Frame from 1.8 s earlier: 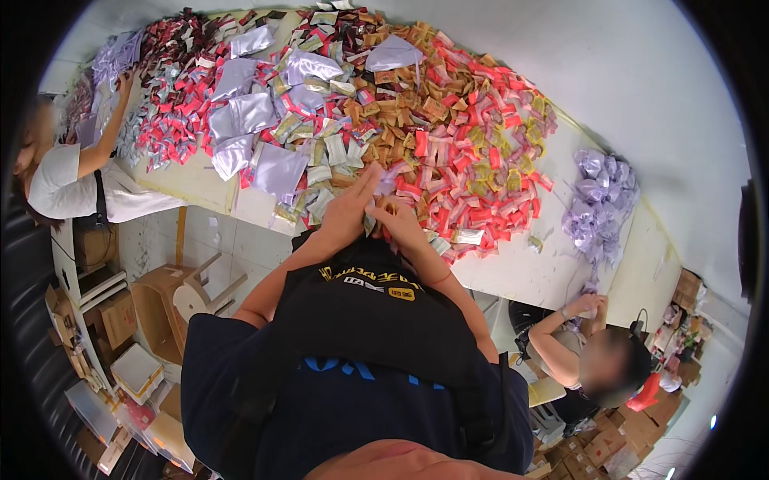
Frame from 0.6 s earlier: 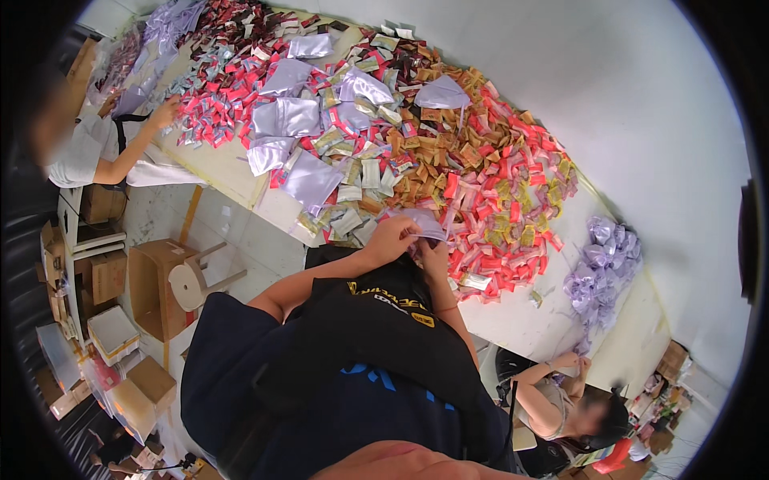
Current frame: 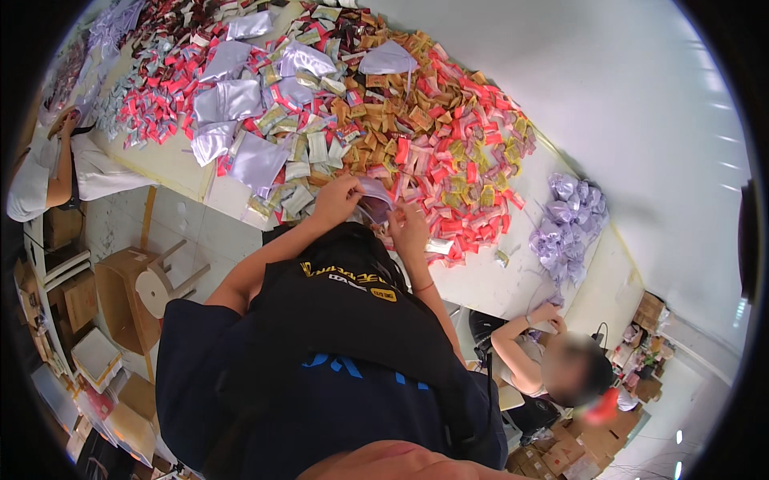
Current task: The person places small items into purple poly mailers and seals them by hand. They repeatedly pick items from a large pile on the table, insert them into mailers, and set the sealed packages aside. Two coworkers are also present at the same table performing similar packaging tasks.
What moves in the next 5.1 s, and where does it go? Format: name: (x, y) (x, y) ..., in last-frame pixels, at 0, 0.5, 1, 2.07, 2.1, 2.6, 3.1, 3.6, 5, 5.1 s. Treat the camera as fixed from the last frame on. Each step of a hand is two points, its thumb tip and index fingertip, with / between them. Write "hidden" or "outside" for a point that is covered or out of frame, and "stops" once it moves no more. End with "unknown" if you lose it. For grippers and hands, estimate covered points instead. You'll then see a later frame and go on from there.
lavender satin drawstring pouch: (374, 200) (366, 201) (375, 196) (376, 190) (375, 189) (384, 185) (558, 222) hidden hidden hidden
lavender satin drawstring pouch: hidden hidden hidden (344, 142) (344, 142) (344, 142) (344, 142) (336, 166) (339, 185) (339, 184)
left hand: (363, 195)/(360, 193) (349, 214)/(349, 181) (346, 187)/(342, 201) (357, 205)/(358, 195) (358, 204)/(356, 196) (300, 155)/(299, 170) (319, 154)/(322, 137) (327, 145)/(324, 145) (322, 198)/(332, 174) (324, 198)/(333, 173)
right hand: (388, 214)/(399, 201) (383, 203)/(378, 200) (411, 198)/(408, 211) (416, 176)/(417, 188) (416, 175)/(418, 187) (454, 204)/(448, 222) (529, 199)/(533, 194) (461, 184)/(468, 185) (377, 225)/(384, 218) (381, 216)/(388, 210)

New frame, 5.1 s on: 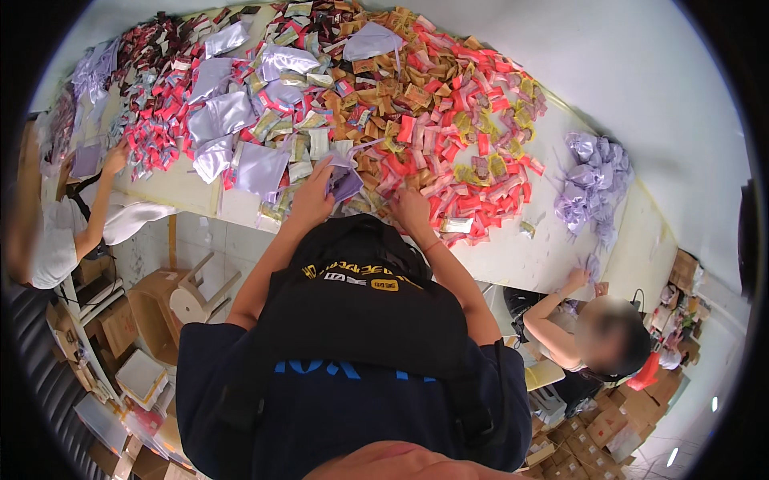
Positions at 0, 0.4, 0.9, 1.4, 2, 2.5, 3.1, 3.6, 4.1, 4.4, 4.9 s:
lavender satin drawstring pouch: (342, 179) (341, 179) (355, 178) (375, 173) (383, 186) (361, 180) (379, 187) (361, 189) hidden hidden hidden
lavender satin drawstring pouch: hidden hidden hidden hidden hidden hidden hidden (253, 148) (272, 163) (278, 157) (335, 187)
left hand: (329, 195)/(333, 169) (327, 197)/(330, 170) (346, 199)/(352, 169) (362, 211)/(373, 178) (373, 216)/(393, 188) (341, 198)/(345, 163) (347, 198)/(344, 209) (324, 158)/(319, 179) (275, 139)/(264, 133) (255, 147)/(259, 143) (327, 192)/(321, 167)
right hand: (393, 202)/(400, 195) (408, 188)/(415, 184) (392, 197)/(382, 205) (380, 183)/(374, 180) (382, 213)/(379, 202) (386, 189)/(389, 183) (421, 180)/(418, 187) (434, 195)/(434, 210) (511, 185)/(526, 171) (454, 166)/(459, 157) (469, 179)/(473, 167)

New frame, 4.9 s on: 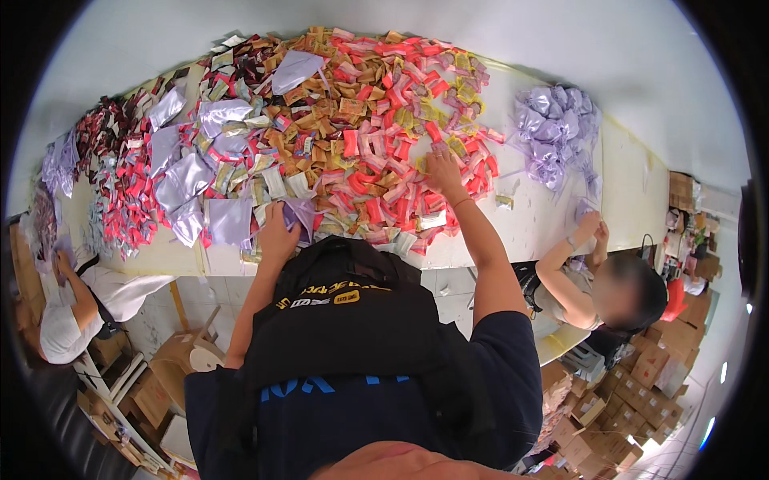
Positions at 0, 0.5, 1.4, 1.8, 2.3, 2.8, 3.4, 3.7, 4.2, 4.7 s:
lavender satin drawstring pouch: (297, 218) (303, 225) (298, 226) (295, 222) (298, 225) (303, 218) (317, 218) (321, 205) (322, 216) (331, 215)
left hand: (295, 224)/(282, 202) (297, 234)/(293, 213) (302, 231)/(294, 216) (293, 226)/(283, 212) (292, 226)/(292, 214) (307, 231)/(296, 203) (315, 232)/(306, 199) (330, 239)/(334, 200) (314, 232)/(308, 196) (317, 238)/(318, 239)
right hand: (432, 170)/(432, 158) (392, 170)/(403, 161) (369, 200)/(377, 194) (373, 195)/(381, 187) (345, 222)/(349, 202) (308, 230)/(312, 236) (328, 208)/(317, 197) (332, 215)/(337, 211) (346, 212)/(342, 195) (354, 197)/(353, 210)

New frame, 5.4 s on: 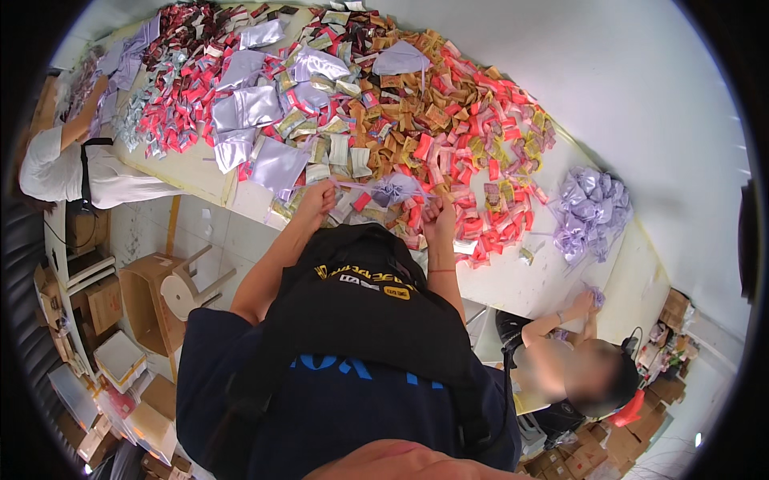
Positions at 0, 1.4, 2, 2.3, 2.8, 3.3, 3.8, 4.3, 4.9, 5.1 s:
lavender satin drawstring pouch: (394, 190) (560, 162) stops
lavender satin drawstring pouch: (279, 166) (278, 161) (345, 181) (340, 187) (335, 177) (366, 180) (386, 202) (387, 208) (381, 217) (394, 212)
left hand: (331, 179)/(323, 195) (272, 178)/(277, 160) (325, 191)/(334, 161) (327, 201)/(333, 170) (328, 199)/(338, 168) (364, 214)/(379, 181) (369, 220)/(388, 196) (370, 216)/(380, 192) (366, 228)/(367, 210) (372, 209)/(369, 215)
right hand: (443, 194)/(443, 209) (470, 196)/(476, 184) (440, 203)/(448, 190) (403, 213)/(403, 207) (387, 209)/(395, 202) (369, 207)/(373, 193) (379, 213)/(384, 211) (399, 212)/(403, 195) (392, 226)/(400, 227) (418, 207)/(412, 228)

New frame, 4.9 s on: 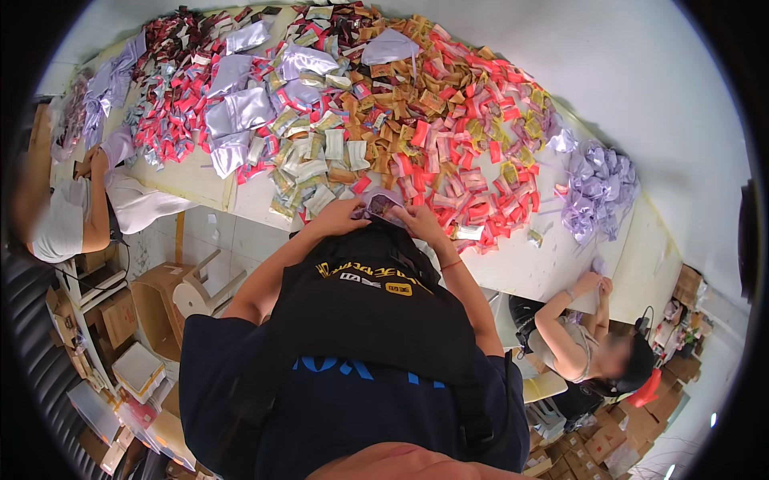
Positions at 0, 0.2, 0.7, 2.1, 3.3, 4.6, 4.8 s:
lavender satin drawstring pouch: hidden hidden (269, 146) (319, 152) (336, 172) (365, 175) (367, 170)
left hand: (368, 219)/(368, 201) (372, 200)/(370, 207) (379, 185)/(377, 199) (295, 149)/(296, 146) (318, 180)/(323, 166) (356, 209)/(362, 186) (368, 206)/(372, 181)
right hand: (395, 216)/(403, 216) (419, 194)/(415, 216) (402, 190)/(403, 201) (478, 195)/(491, 195) (430, 179)/(442, 171) (370, 186)/(359, 184) (375, 174)/(369, 169)

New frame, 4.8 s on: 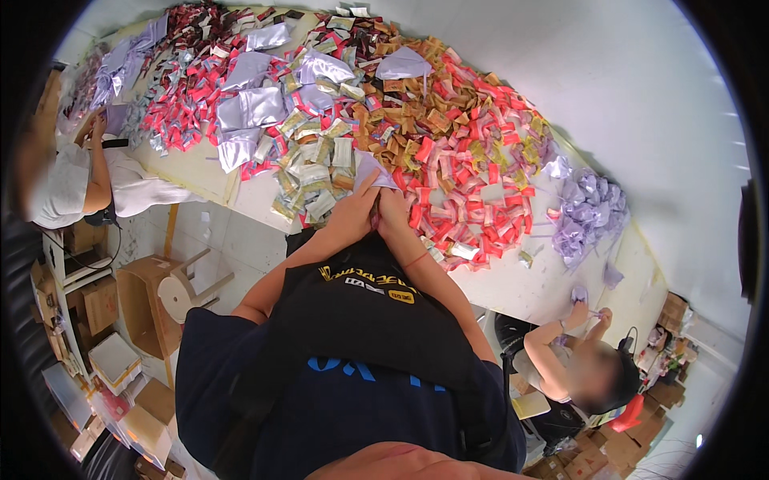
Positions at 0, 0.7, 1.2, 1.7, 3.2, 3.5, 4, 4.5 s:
lavender satin drawstring pouch: (375, 178) (382, 191) (386, 207) (387, 209) hidden hidden hidden hidden
pile of pink and red wrapped candies: (466, 208) (466, 208) (466, 208) (466, 208) (458, 212) (454, 213) (463, 215) (452, 177)
pile of silver-green wrapped candies: (315, 176) (315, 176) (315, 176) (315, 176) (316, 190) (333, 188) (376, 171) (393, 156)
left hand: (371, 214)/(378, 190) (378, 222)/(395, 202) (368, 202)/(391, 185) (369, 212)/(368, 205) (285, 234)/(272, 200) (326, 207)/(320, 188) (348, 169)/(336, 142) (392, 127)/(387, 109)
right hand: (380, 185)/(374, 179) (382, 213)/(387, 208) (399, 211)/(400, 203) (406, 200)/(399, 207) (483, 249)/(515, 243) (407, 242)/(448, 237) (515, 235)/(526, 242) (481, 153)/(476, 151)

